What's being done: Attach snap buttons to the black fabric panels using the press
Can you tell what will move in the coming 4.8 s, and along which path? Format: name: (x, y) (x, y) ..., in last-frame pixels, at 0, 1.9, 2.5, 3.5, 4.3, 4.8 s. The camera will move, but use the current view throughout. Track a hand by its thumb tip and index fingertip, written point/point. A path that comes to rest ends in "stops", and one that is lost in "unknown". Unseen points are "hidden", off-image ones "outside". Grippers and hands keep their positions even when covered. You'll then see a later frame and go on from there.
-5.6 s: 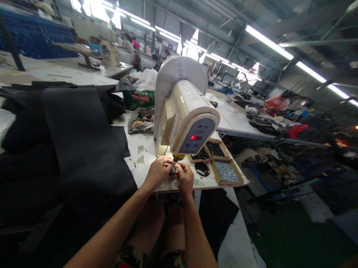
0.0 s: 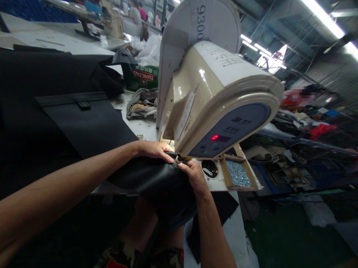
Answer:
black fabric panel: (120, 153) hidden (104, 158) (109, 155) (103, 163) (103, 163)
black snap cap: hidden (217, 138) hidden (177, 164) hidden hidden
right hand: (179, 164)/(176, 165) (217, 144)/(214, 140) (211, 141)/(208, 139) (182, 176)/(188, 160) (233, 168)/(232, 169) (238, 165)/(235, 165)

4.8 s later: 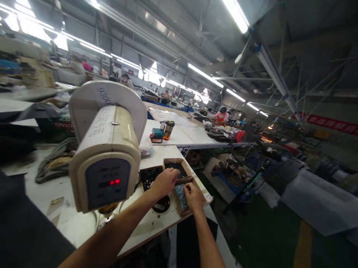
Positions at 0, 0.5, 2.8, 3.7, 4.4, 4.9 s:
black fabric panel: (25, 234) (25, 234) (25, 234) (25, 234) outside outside
silver snap part: hidden (182, 189) (118, 214) (118, 215) hidden hidden
left hand: (175, 177)/(179, 176) (174, 175)/(175, 177) (96, 225)/(98, 225) (80, 215)/(87, 208) outside/(18, 215) outside
right hand: (186, 187)/(184, 189) (182, 189)/(185, 192) (123, 211)/(119, 212) (124, 210)/(120, 211) (114, 219)/(117, 219) (95, 248)/(89, 249)

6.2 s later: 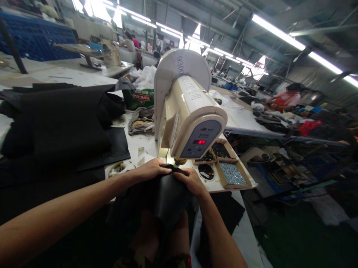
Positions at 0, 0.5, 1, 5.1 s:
black fabric panel: (165, 197) (166, 190) (165, 189) (148, 155)
left hand: (172, 172)/(171, 174) (173, 167)/(172, 167) (173, 168)/(174, 166) unknown
right hand: (175, 174)/(175, 178) (177, 169)/(179, 173) (177, 169)/(176, 172) (201, 192)/(201, 182)

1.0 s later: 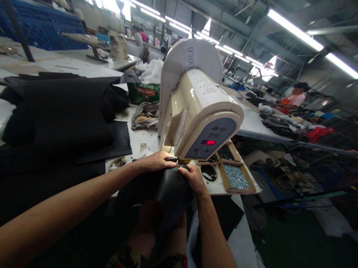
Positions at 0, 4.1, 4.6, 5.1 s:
black fabric panel: (167, 190) (152, 154) stops
right hand: (179, 168)/(177, 171) (204, 195)/(204, 184) (202, 146)/(200, 142) (209, 146)/(208, 146)

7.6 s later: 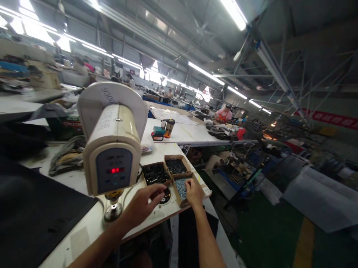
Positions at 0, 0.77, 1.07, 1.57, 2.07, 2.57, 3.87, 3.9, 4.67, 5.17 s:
black fabric panel: (34, 212) (34, 212) (34, 212) (34, 212) (34, 212) (34, 212) (34, 212) (34, 212) outside outside
silver snap part: hidden hidden (186, 185) (186, 184) (133, 201) (115, 208) (125, 204) (124, 203) hidden hidden
right hand: (188, 183)/(187, 184) (186, 186)/(187, 185) (185, 186)/(186, 185) (187, 185)/(188, 183) (135, 201)/(136, 199) (116, 208)/(115, 208) (126, 202)/(126, 198) (127, 202)/(126, 198) (5, 220)/(6, 210) (18, 184)/(22, 192)

